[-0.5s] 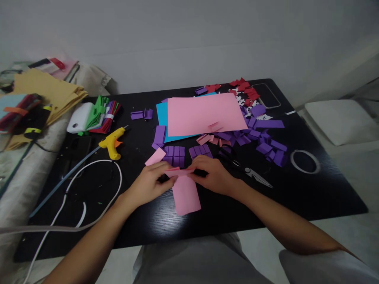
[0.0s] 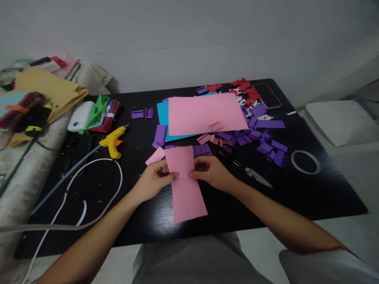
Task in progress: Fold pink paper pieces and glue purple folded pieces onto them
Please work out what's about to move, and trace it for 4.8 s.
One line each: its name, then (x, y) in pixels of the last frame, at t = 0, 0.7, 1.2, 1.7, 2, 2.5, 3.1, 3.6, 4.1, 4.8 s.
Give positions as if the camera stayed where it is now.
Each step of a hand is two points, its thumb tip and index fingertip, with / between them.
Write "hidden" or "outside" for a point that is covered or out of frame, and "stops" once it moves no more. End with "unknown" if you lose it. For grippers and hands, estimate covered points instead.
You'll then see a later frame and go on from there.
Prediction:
long pink paper strip: (186, 184) (185, 184) (186, 185) (186, 187) (186, 187) (186, 186) (188, 198) (186, 197) (186, 188) (186, 190)
left hand: (180, 175)/(179, 172) (181, 173)/(178, 172) (181, 171)/(175, 172) (179, 169)/(174, 174) (180, 169)/(173, 175) (178, 169)/(177, 171) (172, 170)/(179, 172) (174, 176)/(180, 176) (179, 175)/(174, 170) (178, 171)/(174, 171)
right hand: (187, 176)/(188, 170) (185, 175)/(187, 170) (186, 174)/(187, 169) (186, 172)/(187, 171) (186, 172)/(188, 171) (187, 168)/(186, 169) (194, 169)/(189, 170) stops

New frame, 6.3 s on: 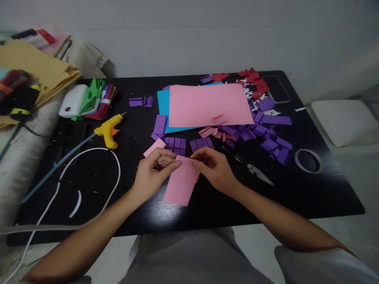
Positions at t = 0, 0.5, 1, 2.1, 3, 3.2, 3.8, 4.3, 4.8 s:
left hand: (180, 164)/(174, 158) (183, 168)/(182, 161) (184, 166)/(183, 158) (182, 166)/(180, 160) (185, 169)/(182, 167) (185, 170)/(183, 169) (186, 170)/(182, 171) (182, 164)/(178, 166) (182, 164)/(177, 167)
right hand: (190, 162)/(191, 159) (186, 163)/(186, 162) (187, 161)/(188, 158) (188, 162)/(186, 153) (187, 163)/(187, 159) (184, 168)/(185, 166) (189, 162)/(185, 167) (188, 161)/(189, 161) (187, 163)/(187, 164)

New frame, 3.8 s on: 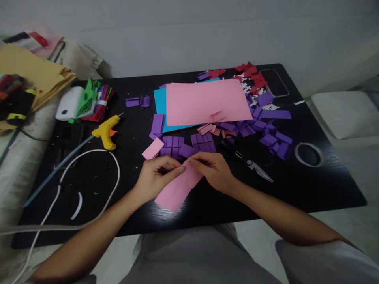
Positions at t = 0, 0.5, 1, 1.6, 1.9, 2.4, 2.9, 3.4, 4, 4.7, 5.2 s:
long pink paper strip: (179, 187) (181, 182) (180, 182) (180, 187) (180, 185) (182, 190) (180, 190) (177, 188) (178, 187) (195, 190) (200, 183)
left hand: (185, 168)/(181, 170) (180, 163)/(176, 165) (181, 162)/(176, 166) (178, 161)/(177, 165) (178, 160)/(178, 164) (182, 165)/(181, 166) (183, 165)/(182, 168) (178, 163)/(178, 166) (179, 162)/(178, 165) (181, 167)/(180, 170) (177, 165)/(176, 168)
right hand: (187, 160)/(184, 166) (186, 160)/(187, 160) (185, 161)/(185, 162) (186, 163)/(186, 164) (182, 167)/(184, 168) (184, 165)/(185, 167) (186, 167)/(187, 167) (189, 163)/(192, 163) (188, 164)/(190, 164) (183, 171)/(185, 171) (190, 161)/(190, 162)

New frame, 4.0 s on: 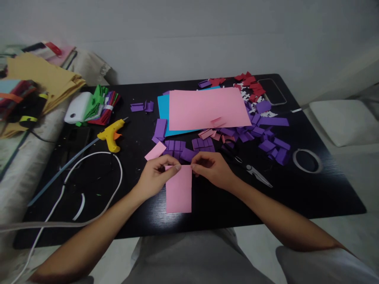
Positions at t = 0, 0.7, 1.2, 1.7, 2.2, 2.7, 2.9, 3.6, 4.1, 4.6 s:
long pink paper strip: (179, 189) (195, 193) (201, 186) (196, 195) (193, 195) (190, 195) (187, 192) (186, 178) stops
left hand: (180, 165)/(180, 168) (183, 170)/(181, 173) (179, 168)/(177, 171) (182, 170)/(182, 172) (179, 172)/(179, 174) (181, 170)/(179, 173) (180, 167)/(177, 172) (171, 157)/(172, 162) (168, 153)/(173, 162) (170, 155)/(177, 160)
right hand: (189, 167)/(191, 168) (184, 174)/(186, 174) (191, 165)/(191, 165) (184, 175)/(185, 175) (182, 174)/(185, 175) (185, 168)/(185, 173) (185, 166)/(185, 170) (184, 175)/(181, 162) (185, 172)/(183, 164) (191, 170)/(187, 169)

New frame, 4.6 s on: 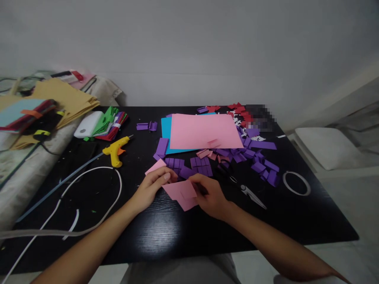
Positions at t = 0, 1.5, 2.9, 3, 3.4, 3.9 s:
long pink paper strip: (183, 194) (183, 184) (171, 174) (174, 175) (176, 176) (178, 174)
left hand: (171, 173)/(177, 178) (170, 184)/(171, 177) (166, 169)/(158, 165) (167, 172)/(160, 167) (173, 175)/(169, 175) (171, 178)/(172, 175)
right hand: (190, 188)/(185, 187) (192, 181)/(189, 174) (182, 171)/(185, 173) (178, 175)/(181, 171) (176, 177)/(179, 170) (180, 179)/(180, 174)

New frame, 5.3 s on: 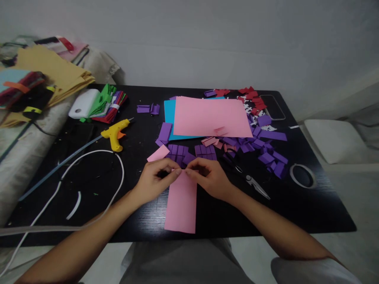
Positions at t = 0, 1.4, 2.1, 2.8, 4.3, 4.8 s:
long pink paper strip: (182, 200) (185, 190) (182, 171) (184, 162) (186, 176) (186, 177)
left hand: (181, 169)/(179, 173) (176, 158)/(172, 168) (175, 159)/(172, 162) (180, 164)/(179, 166) (182, 170)/(181, 169) (182, 170)/(180, 171)
right hand: (186, 170)/(187, 172) (189, 164)/(191, 164) (189, 172)/(186, 159) (190, 165)/(190, 159) (186, 170)/(187, 169) (187, 168)/(186, 170)

